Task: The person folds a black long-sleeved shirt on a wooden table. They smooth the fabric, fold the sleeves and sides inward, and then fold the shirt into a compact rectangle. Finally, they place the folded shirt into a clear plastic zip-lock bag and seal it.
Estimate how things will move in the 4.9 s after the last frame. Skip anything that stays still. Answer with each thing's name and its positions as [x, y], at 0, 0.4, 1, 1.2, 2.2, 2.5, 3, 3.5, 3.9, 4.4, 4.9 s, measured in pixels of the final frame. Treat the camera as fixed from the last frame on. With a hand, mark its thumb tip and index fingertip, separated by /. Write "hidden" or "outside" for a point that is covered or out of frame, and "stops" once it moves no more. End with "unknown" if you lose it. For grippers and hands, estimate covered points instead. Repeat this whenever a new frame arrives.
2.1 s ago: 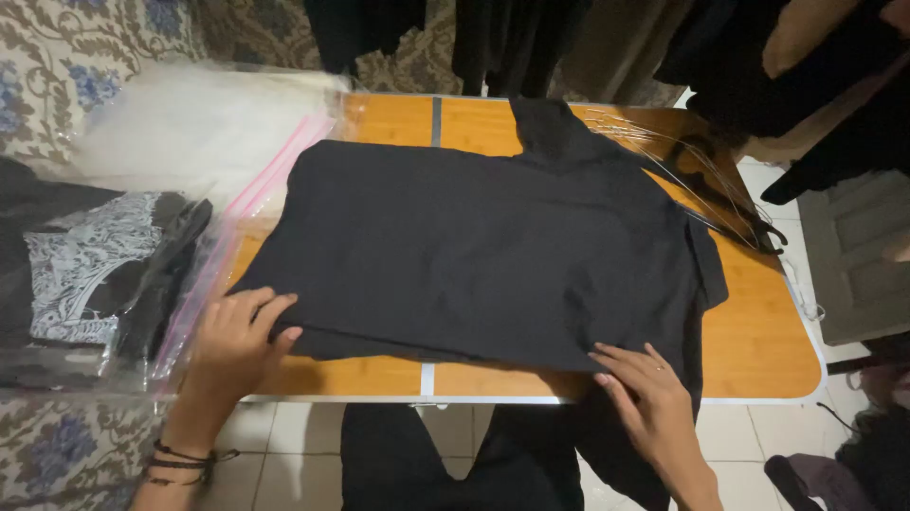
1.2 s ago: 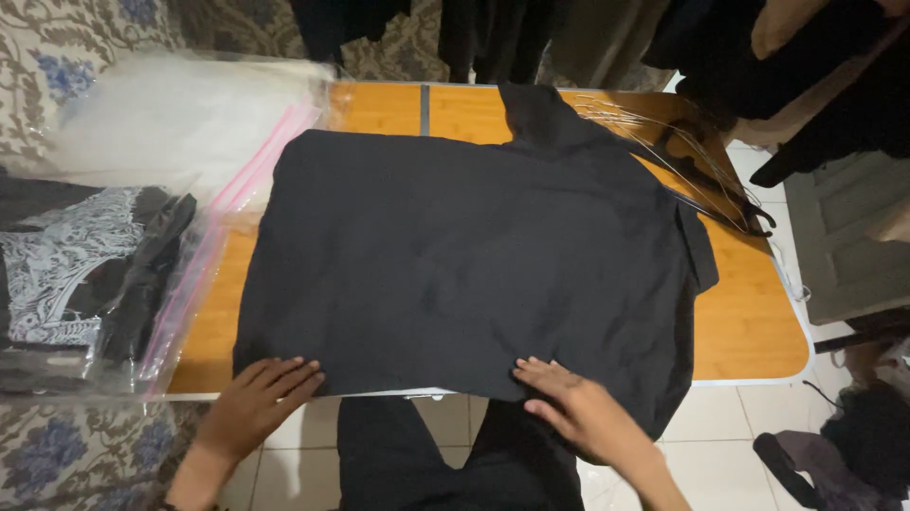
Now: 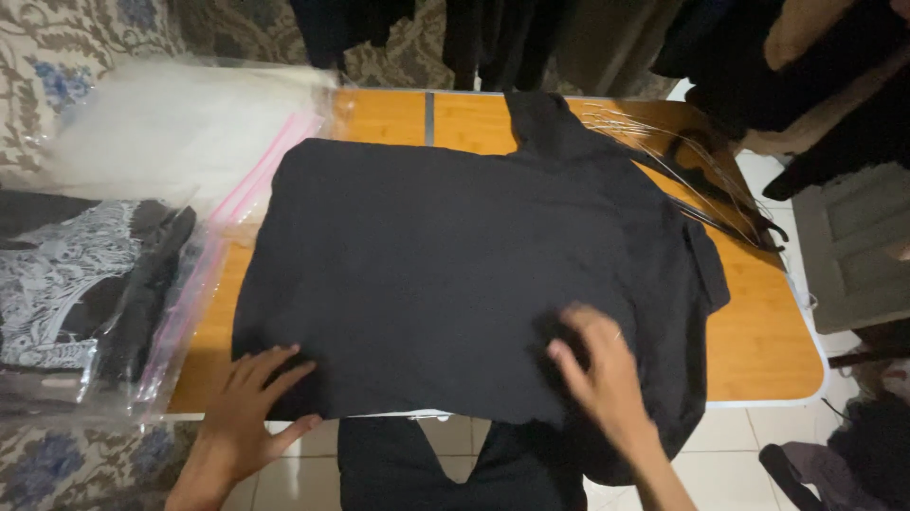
black long-sleeved shirt: [481, 281] [479, 288] [494, 259] [515, 225] [489, 281] [483, 287] [481, 284] [484, 280] [484, 267] stops
left hand: [317, 418]/[308, 366] [302, 430]/[306, 399] [326, 316]/[294, 275] [299, 210]/[304, 178] [267, 425]/[292, 393] [296, 374]/[312, 343] [429, 260]/[414, 220] [426, 255]/[411, 213] [421, 241]/[411, 201] [423, 325]/[403, 278] [420, 329]/[389, 275]
right hand: [552, 348]/[569, 319] [563, 441]/[638, 426] [745, 399]/[737, 400] [826, 278]/[810, 270] [681, 502]/[687, 483] [683, 390]/[694, 382] [536, 261]/[561, 223] [543, 252]/[565, 216] [547, 239]/[571, 205] [477, 348]/[497, 296] [599, 313]/[620, 279]

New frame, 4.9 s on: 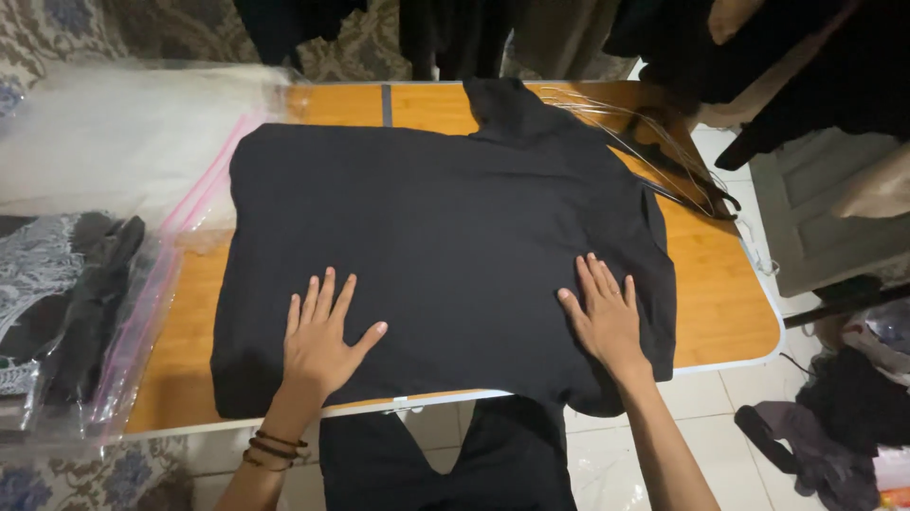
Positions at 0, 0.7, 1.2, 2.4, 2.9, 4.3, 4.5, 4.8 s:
left hand: [386, 325]/[351, 273] [386, 326]/[350, 276] [386, 325]/[350, 275] [389, 347]/[353, 283] [384, 318]/[358, 271] unknown
right hand: [563, 295]/[582, 260] [645, 243]/[667, 254] [656, 212]/[689, 203] [540, 286]/[565, 247] [559, 305]/[581, 263] [626, 434]/[625, 432] [645, 442]/[645, 440] [683, 353]/[685, 349]

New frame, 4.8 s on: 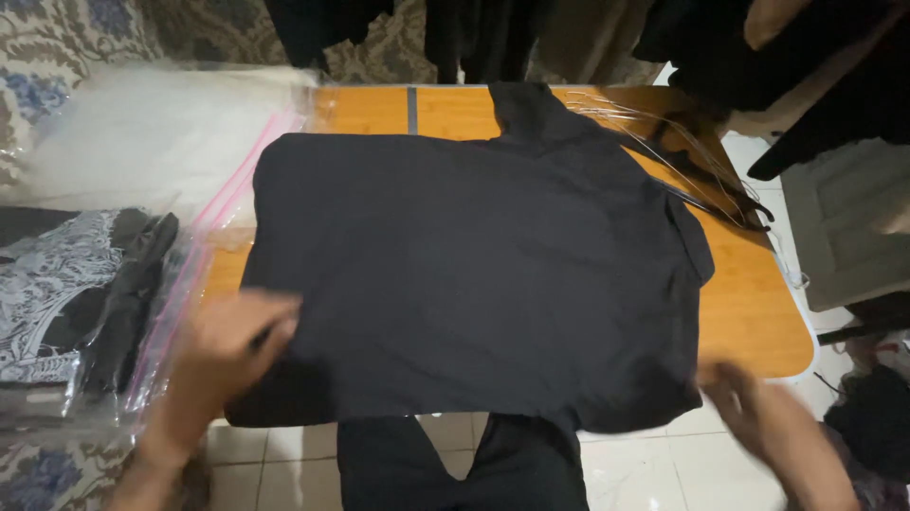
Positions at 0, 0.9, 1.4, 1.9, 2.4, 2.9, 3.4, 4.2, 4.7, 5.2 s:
black long-sleeved shirt: [476, 277] [464, 267] [457, 262] [465, 263] [477, 273] [463, 265] [464, 264] [460, 268] [455, 270] [467, 264]
left hand: [288, 330]/[286, 310] [348, 152]/[340, 138] [336, 165]/[332, 152] [335, 123]/[325, 125] [323, 136]/[328, 144] [335, 129]/[324, 131] [328, 129]/[319, 126] [427, 176]/[415, 147] [425, 175]/[413, 145] [450, 214]/[437, 188]
right hand: [700, 373]/[701, 369] [574, 83]/[590, 80] [531, 107]/[551, 80] [324, 303]/[320, 257] [323, 336]/[308, 287] [327, 340]/[311, 289] [328, 334]/[311, 286] [470, 192]/[484, 161] [550, 173]/[564, 150] [469, 196]/[471, 171]

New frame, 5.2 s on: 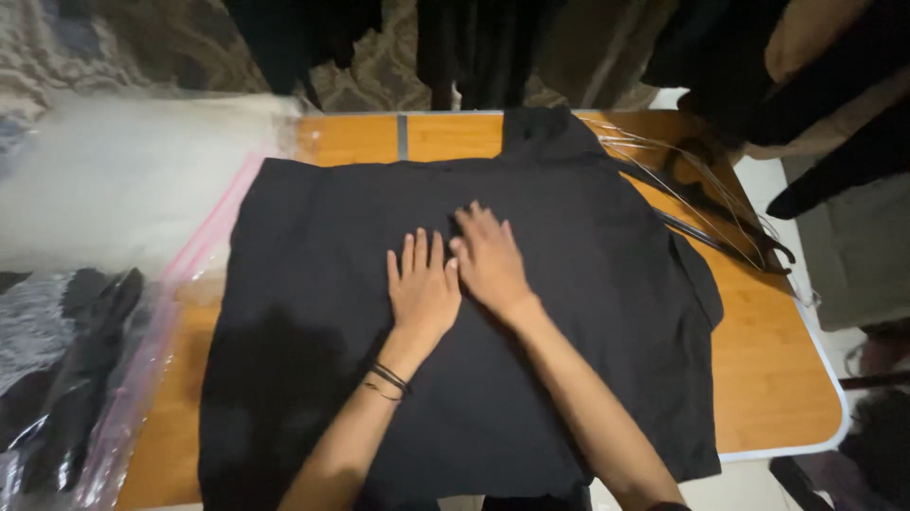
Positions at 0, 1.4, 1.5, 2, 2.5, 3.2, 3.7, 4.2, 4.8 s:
black long-sleeved shirt: [466, 315] [459, 326] [459, 326] [464, 316] [462, 314] [474, 313] [470, 327] [489, 292] [482, 284]
left hand: [447, 259]/[431, 229] [297, 307]/[272, 273] [301, 372]/[287, 330] outside/[288, 472] outside/[250, 494] [230, 507]/[237, 477] outside [199, 442]/[210, 410] [237, 323]/[222, 305]
right hand: [467, 238]/[468, 209] [641, 266]/[653, 240] [706, 338]/[733, 319] [623, 465]/[643, 449] [625, 508]/[631, 502] outside unknown

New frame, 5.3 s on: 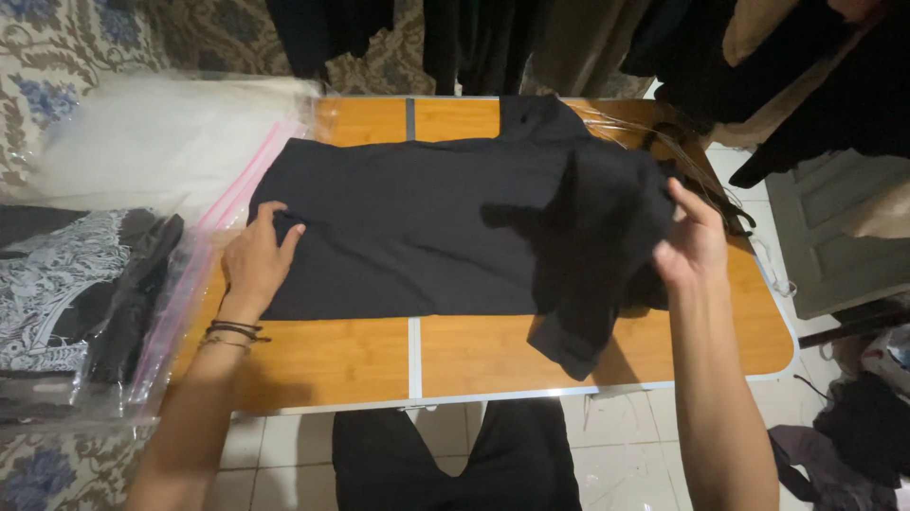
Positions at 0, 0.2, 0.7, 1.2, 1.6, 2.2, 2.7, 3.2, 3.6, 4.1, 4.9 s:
left hand: [301, 229]/[278, 207] [319, 256]/[306, 224] [342, 296]/[324, 253] [394, 300]/[391, 268] [578, 322]/[539, 280] [426, 182]/[435, 187] [366, 219]/[377, 195] [319, 254]/[320, 228] [302, 234]/[296, 207] [297, 251]/[276, 215] [545, 247]/[548, 216]
right hand: [676, 185]/[659, 177] [643, 225]/[629, 214] [607, 287]/[608, 256] [603, 284]/[633, 264] [589, 269]/[592, 267] [658, 268]/[668, 268] [654, 267]/[673, 273] [629, 271]/[630, 244] [587, 278]/[589, 272] [584, 294]/[587, 286] [550, 256]/[578, 224]

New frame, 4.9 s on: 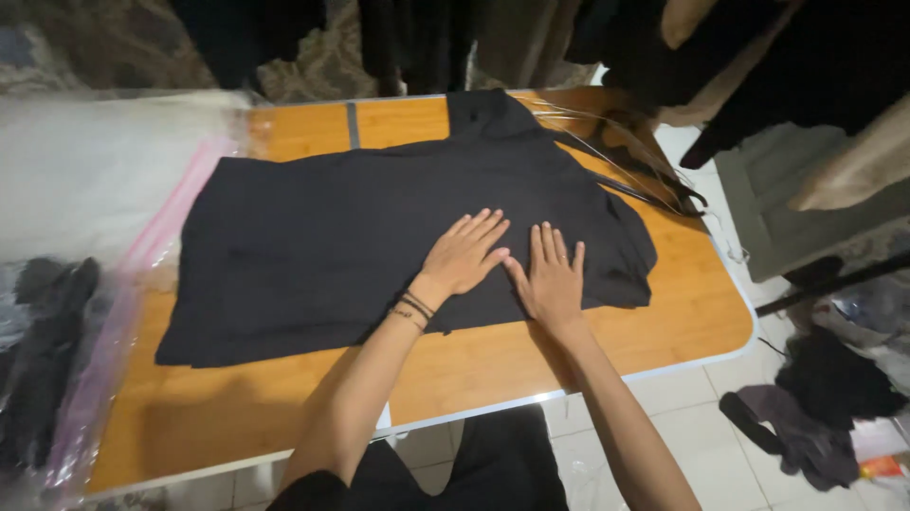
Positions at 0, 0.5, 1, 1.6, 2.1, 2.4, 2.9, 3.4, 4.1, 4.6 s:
black long-sleeved shirt: [419, 241] [419, 246] [412, 242] [415, 251] [417, 269] [420, 284] [423, 306] stops
left hand: [503, 252]/[503, 219] [492, 264]/[489, 225] [279, 302]/[252, 263] [267, 323]/[232, 281] [265, 350]/[230, 307] [261, 371]/[226, 326] [255, 401]/[221, 351] [343, 361]/[324, 317] [357, 368]/[333, 322] [303, 354]/[273, 324]
right hand: [509, 260]/[535, 225] [573, 272]/[586, 240] [569, 275]/[586, 242] [575, 286]/[590, 254] [583, 308]/[598, 274] [587, 326]/[602, 289] [592, 350]/[609, 313] [458, 344]/[465, 297] [499, 334]/[519, 289] [520, 328]/[546, 286]

